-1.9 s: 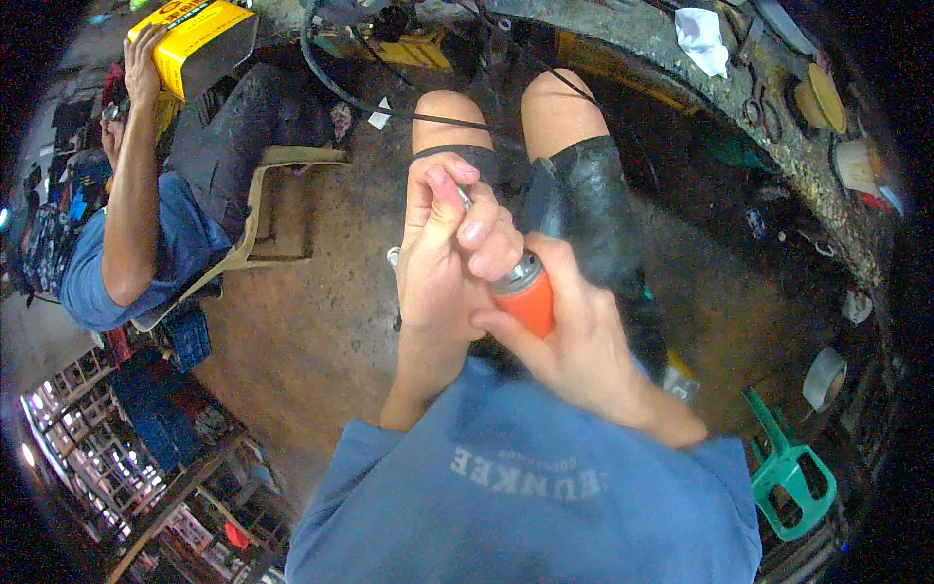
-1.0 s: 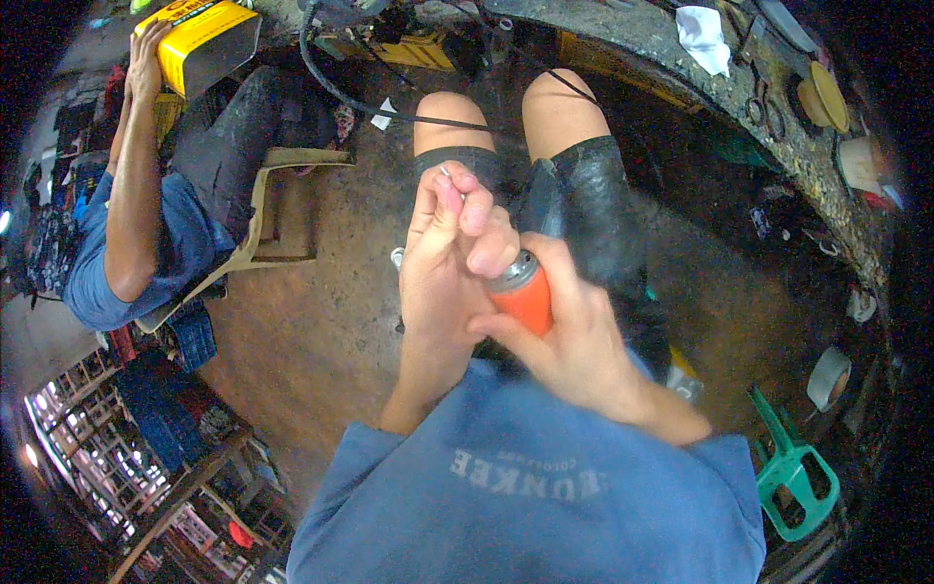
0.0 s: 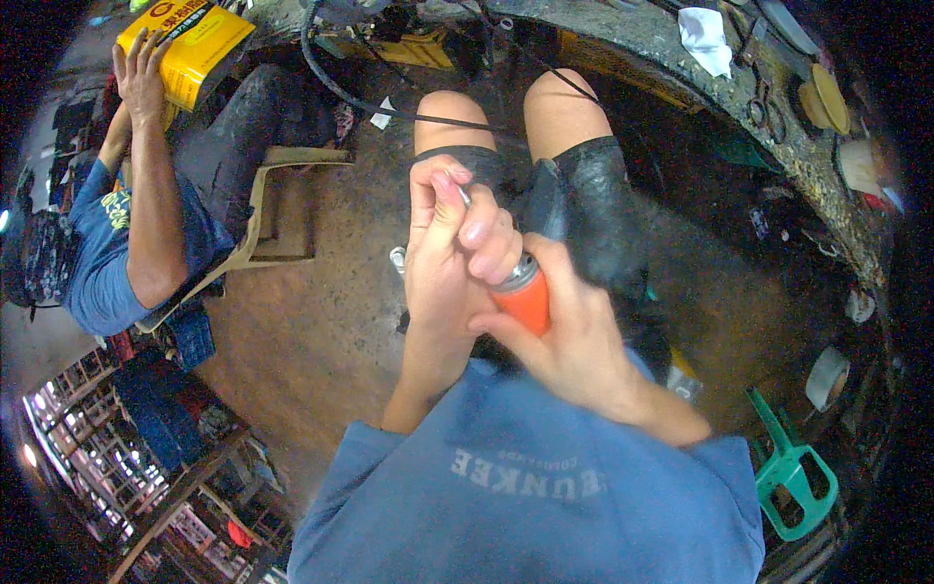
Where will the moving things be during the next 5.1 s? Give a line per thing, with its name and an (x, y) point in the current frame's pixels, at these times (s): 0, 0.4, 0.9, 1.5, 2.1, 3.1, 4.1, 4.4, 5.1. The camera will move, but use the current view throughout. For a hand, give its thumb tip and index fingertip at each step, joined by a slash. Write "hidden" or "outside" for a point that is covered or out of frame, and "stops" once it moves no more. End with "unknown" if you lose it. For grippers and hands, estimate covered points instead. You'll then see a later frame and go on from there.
orange rotary tool with metal bit: (521, 295) (526, 293) (524, 291) (534, 292) (704, 258) (718, 273) (717, 269) (651, 264) (647, 280)
left hand: (422, 181)/(451, 172) (435, 182)/(466, 183) (414, 171)/(453, 164) (297, 153)/(349, 160) (662, 90)/(673, 71) (695, 144)/(704, 129) (639, 191)/(650, 183) (633, 183)/(645, 180) (631, 193)/(643, 190)
right hand: (476, 322)/(519, 235) (474, 325)/(522, 233) (480, 317)/(521, 232) (486, 325)/(532, 240) (665, 241)/(713, 219) (684, 238)/(726, 226) (660, 256)/(713, 215) (607, 258)/(650, 204) (611, 267)/(646, 226)

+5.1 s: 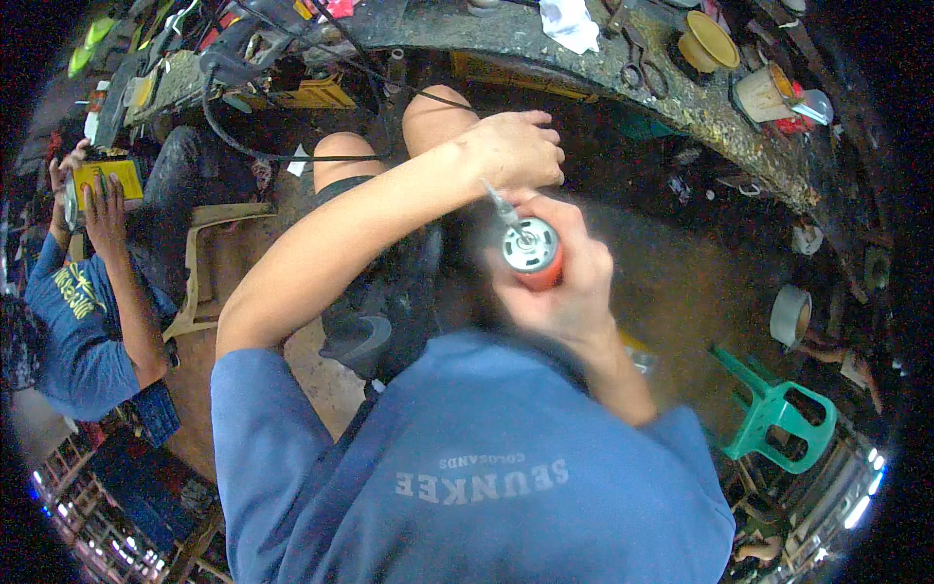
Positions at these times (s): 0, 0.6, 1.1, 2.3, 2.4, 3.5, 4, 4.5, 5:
orange rotary tool with metal bit: (534, 254) (595, 215) (558, 213) (520, 246) (512, 246) (491, 248) (487, 249) stops
black sneaker: (391, 296) (391, 296) (391, 296) (371, 270) (372, 270) (383, 276) (379, 278) stops
left hand: (524, 186)/(536, 180) (539, 121)/(515, 108) (320, 235)/(322, 227) (412, 287)/(358, 231) (411, 279)/(355, 227) (389, 230)/(360, 216) (389, 229)/(359, 217) stops
right hand: (499, 252)/(518, 203) (541, 231)/(582, 169) (525, 260)/(554, 159) (475, 271)/(482, 198) (468, 272)/(471, 199) (454, 263)/(456, 208) (448, 265)/(453, 210) (451, 265)/(455, 211) (444, 270)/(445, 212)

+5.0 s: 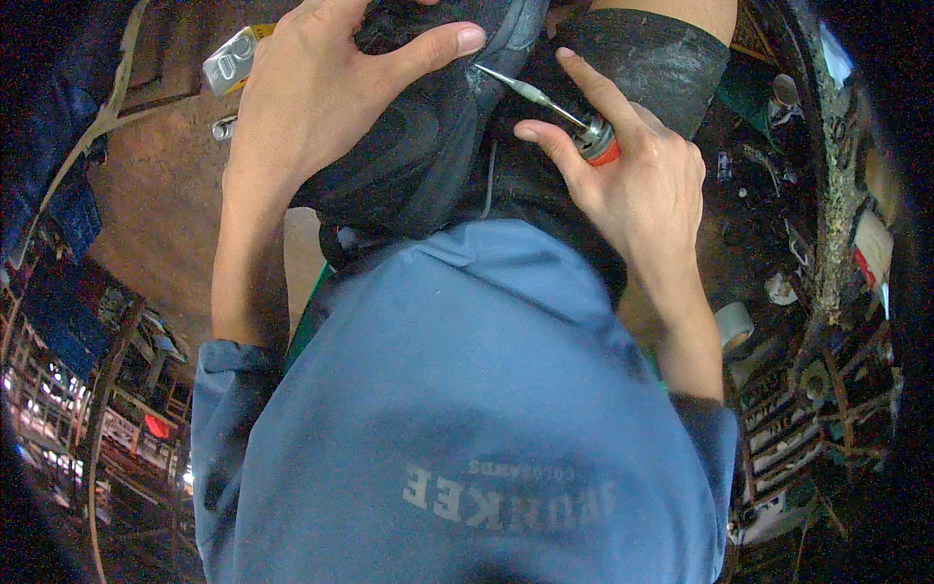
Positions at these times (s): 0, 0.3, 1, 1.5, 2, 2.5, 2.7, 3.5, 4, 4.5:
right hand: (520, 135)/(564, 55) (516, 133)/(560, 55) (511, 136)/(554, 59) (517, 134)/(558, 57) (525, 136)/(567, 66) (528, 139)/(571, 71) (527, 141)/(570, 73) (530, 139)/(574, 73) (527, 139)/(569, 73) (534, 138)/(577, 74)

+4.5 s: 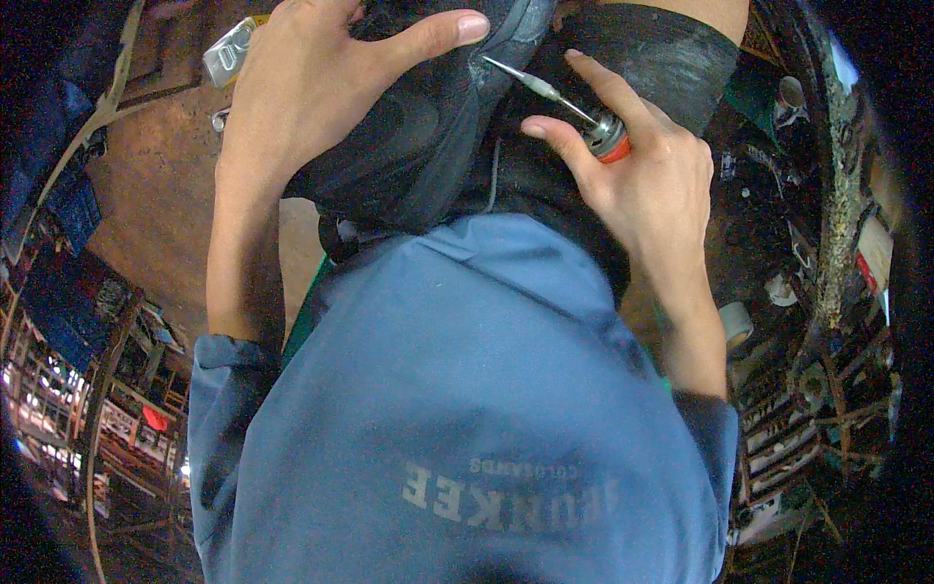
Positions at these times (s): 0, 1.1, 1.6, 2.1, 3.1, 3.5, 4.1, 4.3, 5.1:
orange rotary tool with metal bit: (609, 139) (603, 138) (643, 120) (647, 101) (633, 105) (641, 101) (629, 102) (628, 103) (661, 121)
black sneaker: (422, 111) (421, 113) (417, 113) (423, 112) (417, 116) (421, 113) (416, 115) (414, 116) (397, 107)
left hand: (471, 29)/outside (469, 29)/outside (462, 26)/outside (461, 28)/outside (468, 30)/outside (466, 30)/outside (457, 35)/outside (459, 30)/outside (426, 39)/(387, 4)
right hand: (532, 131)/(578, 65) (523, 130)/(571, 63) (561, 112)/(595, 39) (571, 95)/(577, 13) (555, 105)/(564, 25) (562, 95)/(576, 20) (551, 101)/(562, 25) (552, 104)/(565, 29) (570, 103)/(605, 36)

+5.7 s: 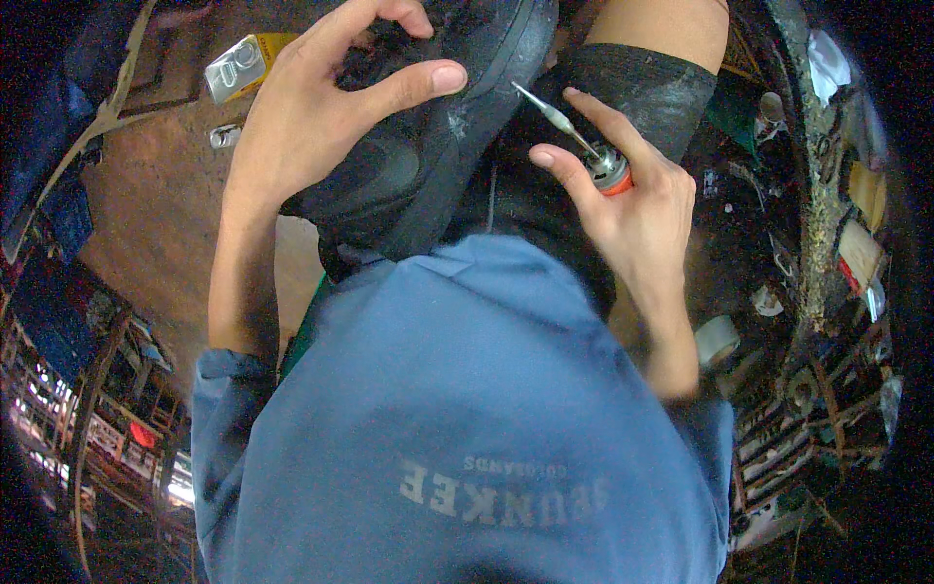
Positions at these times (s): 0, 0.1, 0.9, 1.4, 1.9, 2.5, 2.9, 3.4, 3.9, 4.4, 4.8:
orange rotary tool with metal bit: (611, 172) (603, 176) (614, 168) (641, 154) (628, 137) (665, 96) (665, 87) (663, 93) (662, 101) (652, 118) (643, 135)
black sneaker: (423, 139) (426, 139) (419, 142) (438, 114) (415, 118) (438, 119) (456, 111) (456, 113) (451, 116) stops
left hand: (445, 85)/(410, 41) (447, 84)/(413, 40) (455, 85)/(409, 39) (429, 72)/(407, 40) outside outside outside outside/(515, 0) outside/(511, 1) outside outside/(505, 5)
right hand: (534, 158)/(574, 102) (540, 161)/(576, 107) (541, 153)/(582, 104) (604, 75)/(585, 50) (563, 109)/(544, 38) (625, 75)/(662, 81) (623, 68)/(662, 80) (619, 73)/(659, 85) (621, 80)/(658, 83) (615, 97)/(644, 93) (599, 114)/(640, 109)

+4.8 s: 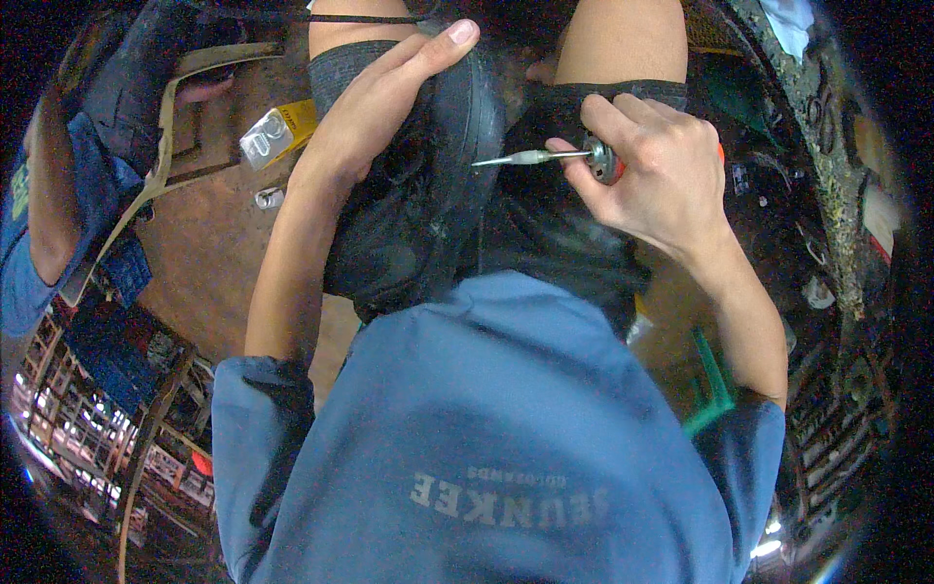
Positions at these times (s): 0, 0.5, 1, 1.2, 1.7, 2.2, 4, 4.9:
orange rotary tool with metal bit: (609, 159) (548, 248) (530, 237) (536, 231) (539, 237) (553, 238) (587, 259) hidden
black sneaker: (432, 178) (372, 121) (405, 157) (403, 157) (407, 156) (410, 169) (440, 182) (443, 184)
left hand: (467, 28)/(468, 61) (210, 2)/outside (239, 52)/(311, 25) (237, 53)/(313, 24) (247, 55)/(320, 24) (294, 54)/(332, 22) (360, 80)/(356, 23) (369, 85)/(360, 21)
right hand: (562, 150)/(602, 134) (469, 263)/(514, 122) (469, 235)/(501, 154) (475, 230)/(503, 158) (462, 235)/(501, 145) (477, 237)/(515, 155) (504, 261)/(543, 183) unknown

